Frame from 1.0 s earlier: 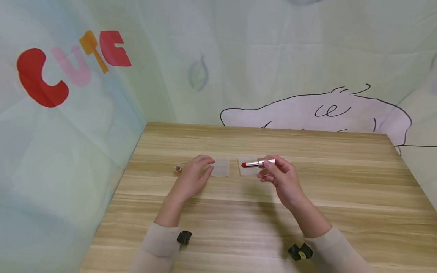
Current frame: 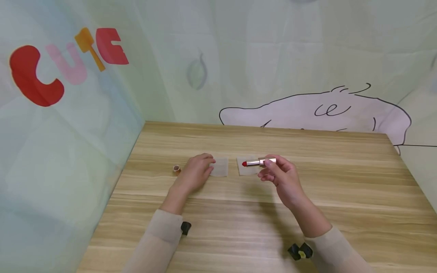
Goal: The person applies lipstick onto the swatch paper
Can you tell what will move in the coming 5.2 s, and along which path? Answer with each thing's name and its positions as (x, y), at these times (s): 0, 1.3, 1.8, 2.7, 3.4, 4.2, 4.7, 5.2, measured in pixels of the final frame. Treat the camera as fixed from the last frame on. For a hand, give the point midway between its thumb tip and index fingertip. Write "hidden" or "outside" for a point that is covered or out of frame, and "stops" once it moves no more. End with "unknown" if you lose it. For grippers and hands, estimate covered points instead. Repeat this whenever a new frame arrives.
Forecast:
red lipstick in gold tube: (259, 162) hidden (257, 159) (241, 150) (231, 149) (226, 152) (224, 155) (223, 155)

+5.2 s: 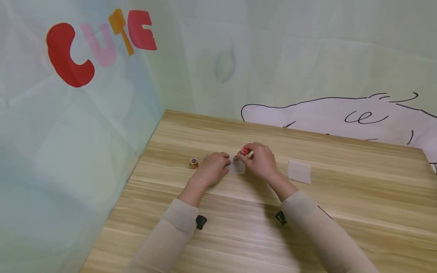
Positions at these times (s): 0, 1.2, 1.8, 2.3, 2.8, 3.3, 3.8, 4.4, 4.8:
red lipstick in gold tube: (244, 154) (258, 149) (280, 149) (292, 152) (297, 153) (297, 154) (294, 153) (287, 156) (280, 158)
left hand: (222, 166) (223, 162) (237, 160) (249, 163) (253, 165) (251, 168) stops
right hand: (231, 156) (245, 150) (268, 149) (279, 151) (284, 152) (285, 153) (283, 153) (276, 156) (268, 158)

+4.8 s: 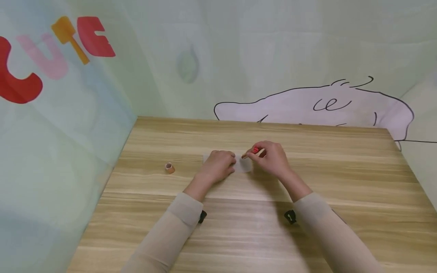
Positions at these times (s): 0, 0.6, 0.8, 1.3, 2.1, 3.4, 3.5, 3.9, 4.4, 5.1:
red lipstick in gold tube: (253, 153) (250, 153) (251, 154) (251, 160) (278, 148) (289, 151) (290, 151) stops
left hand: (226, 167) (227, 167) (227, 167) (227, 167) (240, 161) (254, 163) (256, 163) (259, 164) stops
right hand: (240, 155) (238, 156) (239, 157) (239, 161) (265, 147) (276, 150) (277, 151) (281, 152) (284, 153) (279, 153)

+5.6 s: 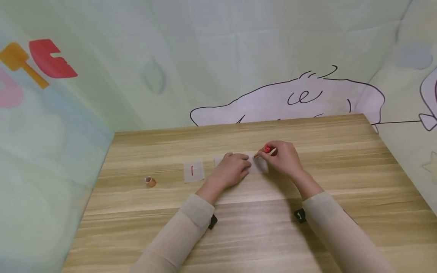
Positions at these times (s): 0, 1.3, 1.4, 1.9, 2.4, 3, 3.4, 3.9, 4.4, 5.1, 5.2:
red lipstick in gold tube: (265, 152) (271, 148) (272, 148) (263, 148) (246, 155) (232, 164) (226, 169) stops
left hand: (242, 168) (241, 166) (241, 166) (227, 162) (220, 164) (217, 169) stops
right hand: (252, 154) (260, 149) (260, 148) (256, 149) (240, 157) (226, 166) (220, 171) (219, 171) (219, 171) stops

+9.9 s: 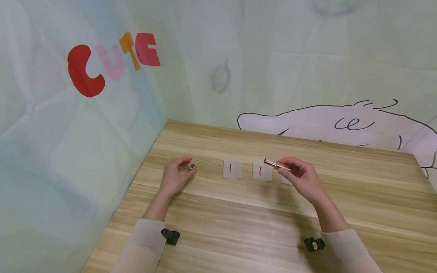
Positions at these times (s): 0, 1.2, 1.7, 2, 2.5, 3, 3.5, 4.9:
gold lipstick cap: (192, 167) (197, 163) (204, 159) (212, 160) (218, 163) (228, 164) (239, 164) (256, 170)
left hand: (186, 165) (193, 164) (201, 160) (209, 162) (215, 163) (224, 164) (234, 165) (250, 171)

